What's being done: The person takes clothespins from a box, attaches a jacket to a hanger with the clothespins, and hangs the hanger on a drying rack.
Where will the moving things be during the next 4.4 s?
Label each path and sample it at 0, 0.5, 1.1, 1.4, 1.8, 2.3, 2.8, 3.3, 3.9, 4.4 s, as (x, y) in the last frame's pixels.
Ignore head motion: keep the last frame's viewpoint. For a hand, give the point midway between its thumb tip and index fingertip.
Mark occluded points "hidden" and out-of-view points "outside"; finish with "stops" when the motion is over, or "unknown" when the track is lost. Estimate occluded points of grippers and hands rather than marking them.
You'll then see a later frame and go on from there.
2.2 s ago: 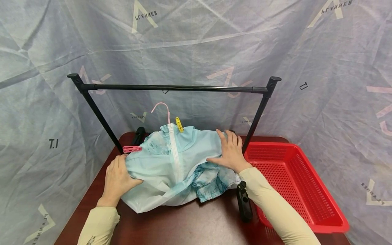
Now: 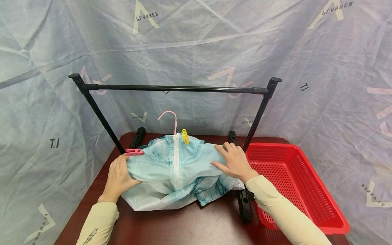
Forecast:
light blue jacket pinned on a pink hanger: (178, 170) (178, 171) (178, 171) (178, 171) (179, 170) (179, 170) (180, 169) (182, 169) (184, 167) (187, 166)
left hand: (135, 166) (135, 166) (136, 166) (135, 167) (136, 165) (136, 164) (134, 163) (133, 161) (130, 161) (127, 161)
right hand: (214, 155) (216, 155) (218, 155) (218, 155) (220, 154) (221, 155) (222, 155) (226, 154) (233, 153) (237, 153)

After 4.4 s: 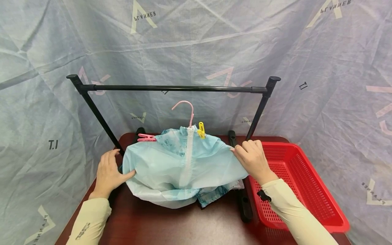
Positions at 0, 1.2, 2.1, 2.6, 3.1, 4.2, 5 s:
light blue jacket pinned on a pink hanger: (186, 165) (191, 162) (192, 162) (193, 161) (196, 160) (202, 158) (207, 156)
left hand: (126, 161) (117, 156) (109, 150) (109, 146) (104, 141) (101, 134) (98, 128)
right hand: (237, 152) (245, 150) (246, 150) (248, 150) (251, 149) (257, 150) (264, 150)

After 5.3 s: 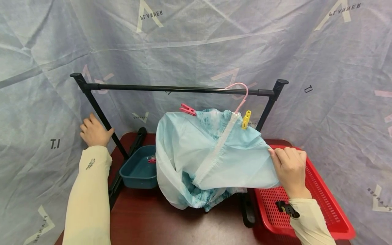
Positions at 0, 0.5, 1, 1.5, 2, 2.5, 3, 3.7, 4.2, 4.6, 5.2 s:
left hand: (101, 120) (101, 121) (96, 125) (96, 126) (97, 127) (97, 127) (93, 131) (93, 131) (87, 133) stops

